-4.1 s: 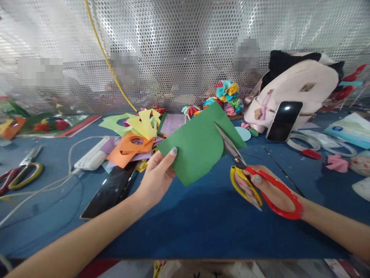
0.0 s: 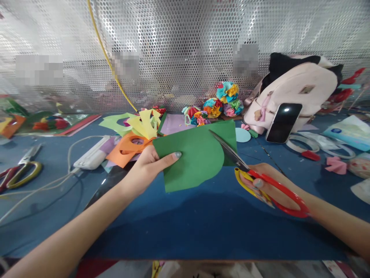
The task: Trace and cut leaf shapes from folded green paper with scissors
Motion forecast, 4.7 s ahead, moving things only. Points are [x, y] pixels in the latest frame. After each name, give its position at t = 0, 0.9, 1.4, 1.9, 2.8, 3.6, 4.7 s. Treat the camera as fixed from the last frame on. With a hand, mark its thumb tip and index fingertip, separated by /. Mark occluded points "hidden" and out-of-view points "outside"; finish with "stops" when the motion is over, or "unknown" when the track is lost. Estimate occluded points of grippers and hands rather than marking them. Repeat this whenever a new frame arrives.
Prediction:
folded green paper: [194, 157] [200, 166] [202, 167] [203, 167] [199, 167] stops
left hand: [183, 155]/[185, 156] [188, 160]/[183, 176] [193, 164]/[184, 175] [192, 162]/[194, 170] [193, 166]/[187, 174] [195, 165]/[191, 170] [194, 165]/[189, 173]
right hand: [259, 180]/[249, 189] [264, 193]/[251, 195] [270, 193]/[251, 197] [270, 191]/[252, 195] [261, 194]/[250, 197] [261, 194]/[248, 194] [255, 188]/[249, 192]

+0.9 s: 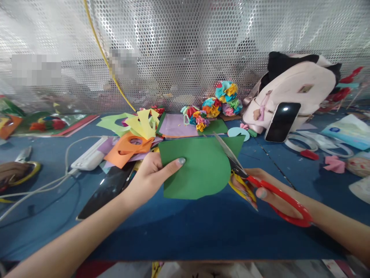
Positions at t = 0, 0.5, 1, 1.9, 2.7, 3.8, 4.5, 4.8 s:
left hand: [186, 161]/[181, 177] [191, 165]/[182, 175] [190, 163]/[193, 171] [191, 166]/[186, 175] [193, 166]/[189, 171] [192, 166]/[187, 174] [188, 162]/[188, 166] [187, 162]/[185, 173]
right hand: [262, 194]/[249, 195] [268, 194]/[249, 197] [268, 192]/[250, 195] [260, 195]/[248, 198] [260, 194]/[247, 194] [254, 188]/[248, 192] [245, 188]/[252, 190] [243, 188]/[251, 189]

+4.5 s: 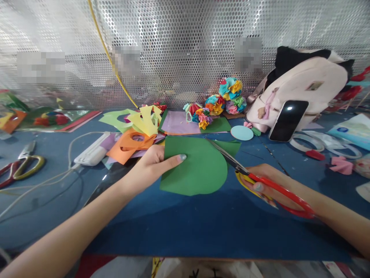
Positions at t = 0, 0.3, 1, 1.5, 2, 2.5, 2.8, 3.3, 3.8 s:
folded green paper: [197, 165] [194, 165] [195, 164] [210, 155] [203, 157] [196, 163] [193, 164] [191, 166] [215, 120]
large scissors with red and yellow handles: [250, 176] [250, 176] [252, 177] [260, 174] [254, 175] [252, 178] [251, 178] [249, 180] [259, 159]
left hand: [192, 159]/[191, 163] [190, 159]/[188, 170] [192, 157]/[192, 166] [218, 152]/[192, 167] [208, 151]/[205, 167] [201, 156]/[189, 169] [194, 154]/[188, 170] [197, 157]/[195, 169] [200, 137]/[207, 137]
right hand: [250, 187]/[255, 189] [247, 187]/[255, 188] [274, 203]/[257, 194] [281, 185]/[256, 192] [270, 187]/[254, 192] [262, 190]/[254, 192] [250, 189]/[255, 193] [251, 192]/[257, 194] [262, 164]/[257, 179]

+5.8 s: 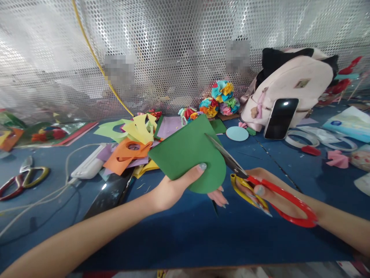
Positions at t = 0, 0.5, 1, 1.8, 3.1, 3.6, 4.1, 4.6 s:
folded green paper: [191, 153] [189, 150] [193, 153] [194, 154] [193, 155] [193, 156] [191, 156] [203, 169]
left hand: [210, 162]/[222, 184] [209, 162]/[224, 193] [209, 165]/[228, 194] [209, 166]/[226, 196] [208, 167]/[219, 199] [207, 166]/[211, 192] [205, 166]/[206, 187] [213, 182]/[215, 193]
right hand: [259, 189]/[245, 197] [262, 199]/[240, 198] [255, 193]/[236, 193] [255, 194]/[241, 198] [247, 192]/[237, 189] [244, 195]/[246, 194] [248, 186]/[253, 192] [264, 201]/[255, 205]

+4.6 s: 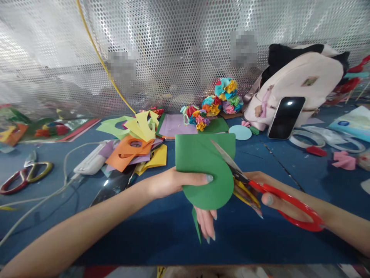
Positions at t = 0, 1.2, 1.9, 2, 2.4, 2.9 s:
folded green paper: [206, 167] [203, 169] [200, 171] [200, 171] [196, 172] [193, 174]
left hand: [217, 180]/[218, 192] [211, 183]/[211, 194] [206, 184]/[209, 192] [206, 184]/[209, 190] [200, 187]/[205, 191] [196, 188]/[203, 191]
right hand: [269, 202]/[259, 205] [258, 199]/[256, 203] [253, 198]/[256, 202] [252, 199]/[256, 202] [250, 201]/[257, 202] [248, 202]/[257, 203]

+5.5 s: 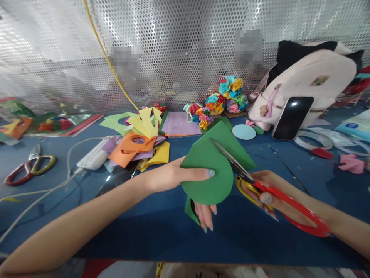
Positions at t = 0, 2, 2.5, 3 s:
folded green paper: [212, 163] hidden [207, 184] hidden

